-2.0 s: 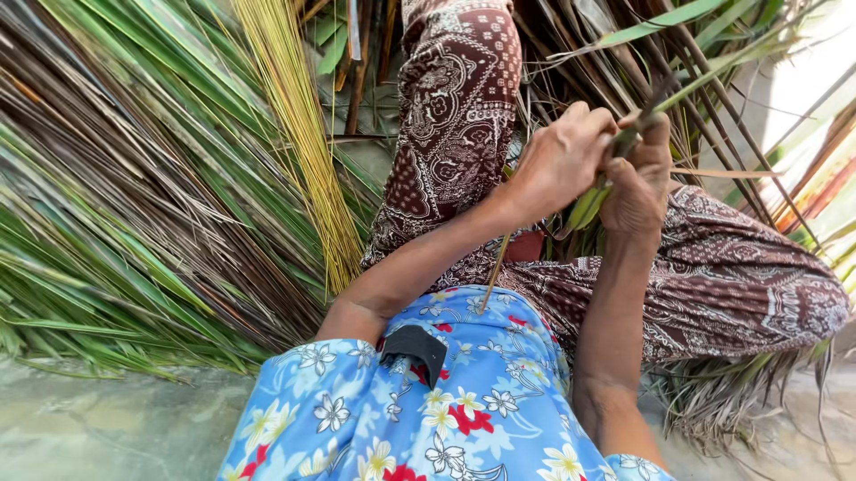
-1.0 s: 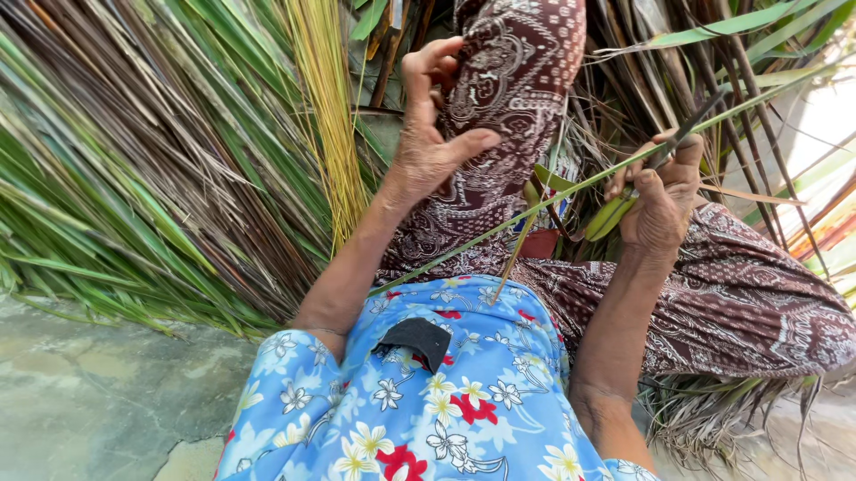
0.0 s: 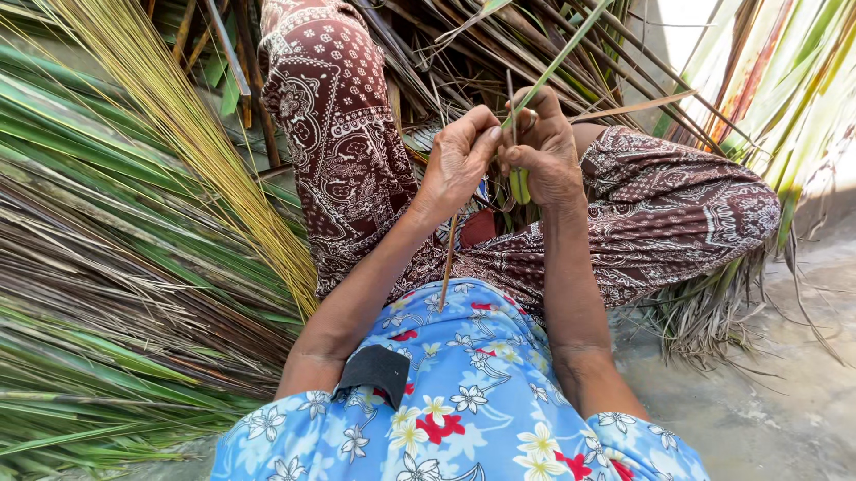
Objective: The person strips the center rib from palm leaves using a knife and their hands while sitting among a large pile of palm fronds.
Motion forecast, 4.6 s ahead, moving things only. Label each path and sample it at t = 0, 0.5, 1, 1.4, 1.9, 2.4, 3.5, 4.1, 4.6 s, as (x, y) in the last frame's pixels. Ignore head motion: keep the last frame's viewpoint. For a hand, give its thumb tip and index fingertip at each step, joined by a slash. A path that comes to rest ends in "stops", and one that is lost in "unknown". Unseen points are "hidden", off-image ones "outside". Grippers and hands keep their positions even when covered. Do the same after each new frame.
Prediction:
knife with green handle: (515, 140) (526, 120) (564, 89) (597, 69) (638, 55) (580, 132) (506, 168) (511, 157) (515, 155)
green palm leaf with thin center rib: (542, 80) (538, 77) (542, 93) (551, 96) (563, 107) (527, 88) (545, 97) stops
left hand: (502, 131)/(504, 145) (481, 157)/(477, 177) (461, 202)/(461, 218) (449, 229)/(450, 247) (447, 237)/(443, 252) (477, 167)/(480, 183) (494, 158)/(495, 170) (492, 148)/(501, 159) (499, 146)/(505, 157)
right hand: (499, 152)/(516, 104) (506, 132)/(524, 84) (551, 84)/(567, 41) (592, 43)/outside (646, 9)/(657, 13) (552, 129)/(575, 74) (494, 181)/(504, 138) (501, 160)/(510, 124) (506, 161)/(516, 120)

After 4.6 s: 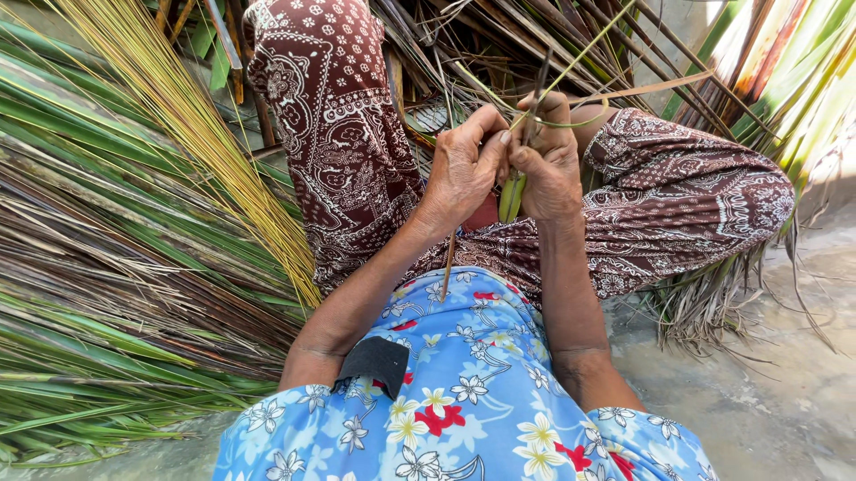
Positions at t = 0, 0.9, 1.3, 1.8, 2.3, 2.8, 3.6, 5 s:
knife with green handle: (524, 144) (534, 137) (517, 148) (527, 128) (525, 144) (544, 125) (628, 72) (511, 142)
green palm leaf with thin center rib: (562, 76) (557, 75) (553, 79) (540, 76) (558, 82) (544, 91) (562, 103) (530, 30)
left hand: (507, 134)/(513, 146) (502, 135)/(499, 150) (501, 131)/(492, 147) (496, 137)/(497, 147) (499, 142)/(494, 154) (479, 164)/(479, 176) (443, 235)/(444, 244) (516, 64)/(507, 77)
right hand: (514, 150)/(526, 105) (522, 124)/(540, 93) (499, 158)/(515, 113) (513, 132)/(523, 88) (513, 155)/(522, 114) (533, 117)/(544, 84) (645, 37)/outside (484, 148)/(485, 146)

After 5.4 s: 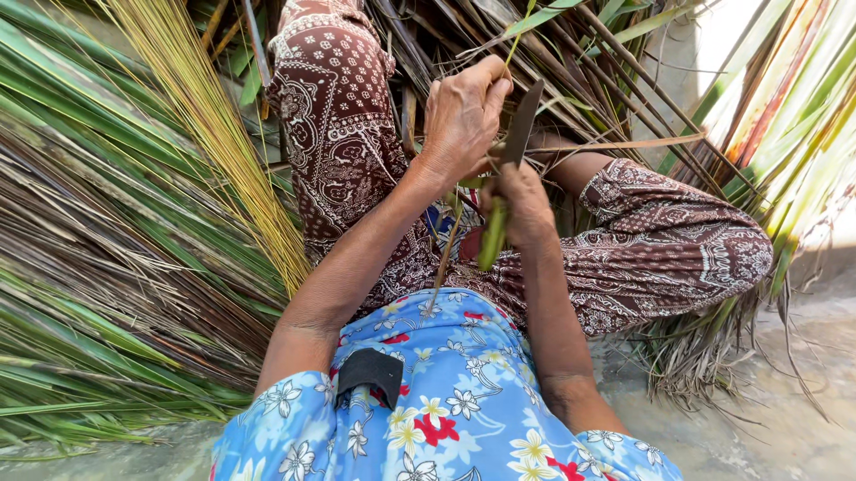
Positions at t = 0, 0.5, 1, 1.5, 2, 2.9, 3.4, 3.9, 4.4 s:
knife with green handle: (510, 171) (580, 129) (672, 113) (549, 128) (588, 88) (684, 30) (503, 133) (515, 103) (508, 110)
green palm leaf with thin center rib: (511, 53) (601, 68) (653, 85) (527, 117) (481, 149) (428, 103) (514, 44) (545, 30) (542, 38)
left hand: (500, 78)/(500, 96) (561, 119)/(558, 124) (615, 106)/(603, 96) (482, 153)/(475, 165) (361, 253)/(366, 260) (170, 342)/(190, 345) (419, 150)/(437, 171) (490, 89)/(496, 94) (492, 88)/(498, 95)
right hand: (506, 160)/(483, 170) (562, 141)/(606, 65) (649, 133)/(679, 66) (531, 140)/(555, 80) (591, 81)/(609, 22) outside (499, 138)/(482, 81) (513, 88)/(511, 51) (509, 94)/(506, 72)

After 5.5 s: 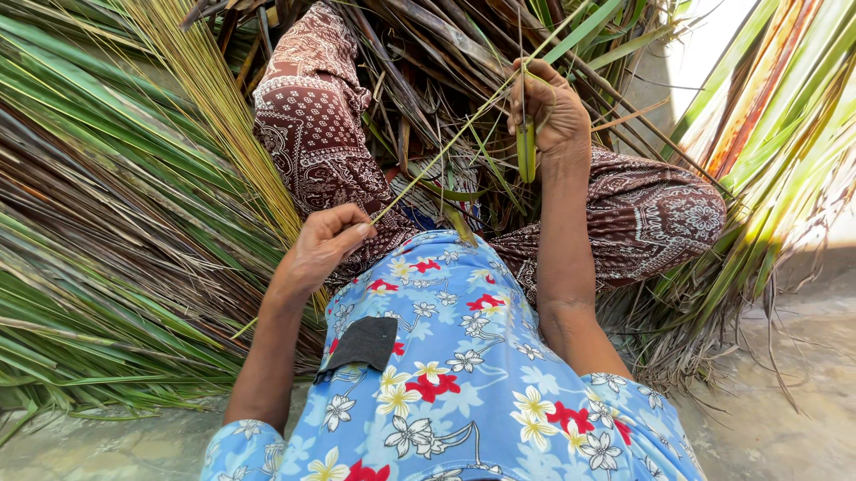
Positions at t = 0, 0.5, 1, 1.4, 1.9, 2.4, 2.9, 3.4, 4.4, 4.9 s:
knife with green handle: (524, 110) (555, 89) (601, 71) (603, 72) (455, 141) (475, 137) (505, 132) (503, 137) (500, 145) (477, 154)
green palm leaf with thin center rib: (455, 140) (413, 155) (381, 161) (322, 126) (463, 103) (458, 118) (460, 130) (464, 140) (460, 140) (473, 135)
left hand: (368, 228)/(370, 240) (269, 265)/(279, 276) (179, 289)/(191, 290) (156, 261)/(155, 270) (421, 127)/(425, 135) (433, 127)/(437, 140) (431, 148)/(424, 161) (442, 153)/(436, 166) (423, 161)/(431, 174) (447, 143)/(454, 154)
right hand: (519, 82)/(518, 65) (555, 47)/(551, 35) (615, 27)/(608, 12) (617, 24)/(619, 22) (456, 128)/(458, 113) (478, 117)/(473, 100) (503, 100)/(500, 92) (501, 115)/(495, 108) (497, 126)/(500, 111) (480, 139)/(478, 125)

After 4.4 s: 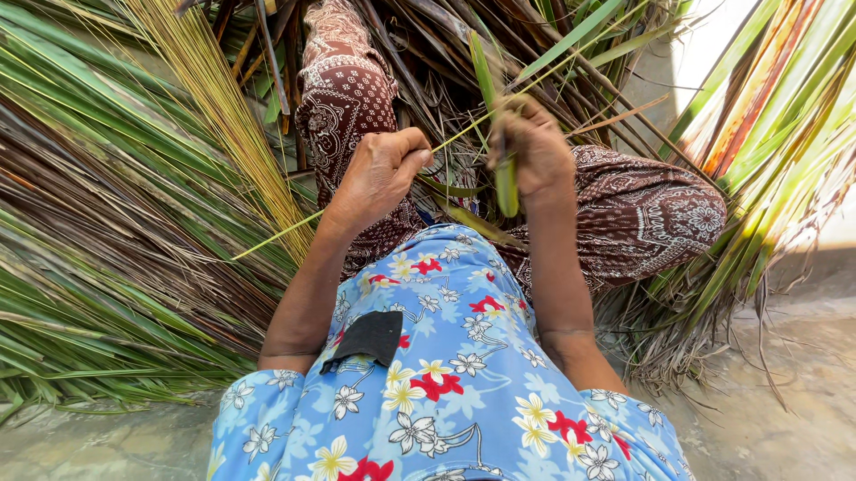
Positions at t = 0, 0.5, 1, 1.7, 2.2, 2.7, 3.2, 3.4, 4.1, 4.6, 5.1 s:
knife with green handle: (502, 140) (479, 149) (541, 120) (512, 141) (523, 125) (524, 127) (475, 158) (510, 138) (559, 126) (584, 120) (614, 124)
green palm leaf with thin center rib: (461, 134) (475, 129) (470, 137) (468, 134) (456, 132) (460, 138) (454, 141) (447, 150) (397, 177) (359, 185) (278, 215)
left hand: (425, 154)/(433, 167) (449, 136)/(456, 148) (438, 155)/(433, 166) (438, 151)/(431, 159) (423, 146)/(425, 155) (449, 142)/(457, 150) (460, 141)/(464, 141) (452, 146)/(448, 156) (383, 183)/(379, 193) (303, 213)/(303, 223) (242, 231)/(245, 238)
right hand: (499, 121)/(502, 106) (482, 133)/(480, 119) (541, 93)/(537, 86) (516, 104)/(512, 98) (530, 99)/(532, 94) (530, 103)/(527, 90) (477, 141)/(479, 129) (512, 116)/(509, 106) (570, 100)/(558, 87) (601, 91)/(594, 73) (646, 77)/(647, 71)

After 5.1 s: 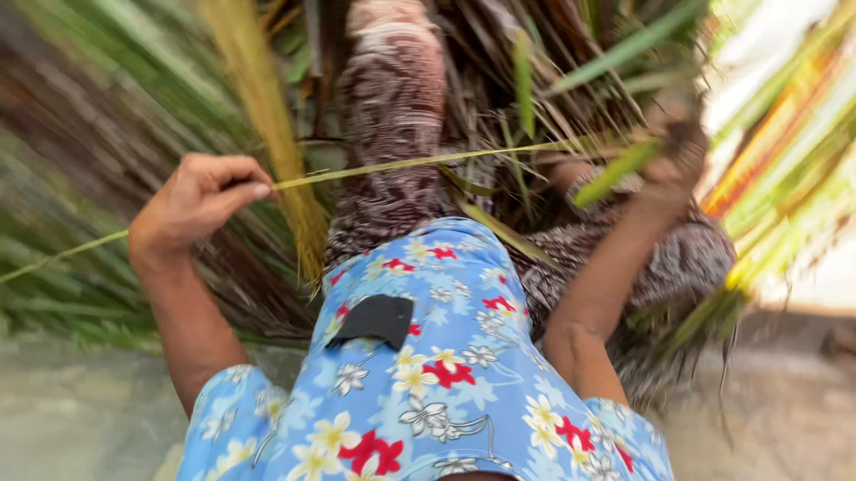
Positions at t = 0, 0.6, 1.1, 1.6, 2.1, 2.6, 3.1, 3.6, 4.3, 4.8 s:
knife with green handle: (649, 150) (569, 150) (604, 110) (579, 61) (591, 85) (578, 92) (674, 150) (619, 149) (574, 160) (571, 157)
green palm leaf with thin center rib: (308, 180) (191, 104) (248, 106) (269, 77) hidden hidden hidden hidden hidden hidden
dry brown palm leaf: hidden hidden hidden hidden (521, 57) (488, 47) outside (345, 81) (388, 142) (372, 151)
palm frond section with orange-brown leaves: hidden hidden (547, 68) (538, 38) (542, 38) (558, 37) (583, 70) stops
left hand: (268, 190)/(270, 198) (189, 101)/(193, 96) (259, 138)/(251, 129) (305, 157)/(307, 148) (441, 45)/(449, 36) (530, 81)/(533, 70) outside outside (494, 63)/(487, 72) (488, 67)/(490, 73)
right hand: (690, 110)/(693, 105) (572, 103)/(573, 101) (611, 89)/(610, 66) (572, 73)/(578, 56) (577, 71)/(575, 75) (551, 94)/(550, 80) (674, 126)/(673, 109) (625, 131)/(631, 107) (545, 144)/(562, 105) (535, 133)/(548, 94)

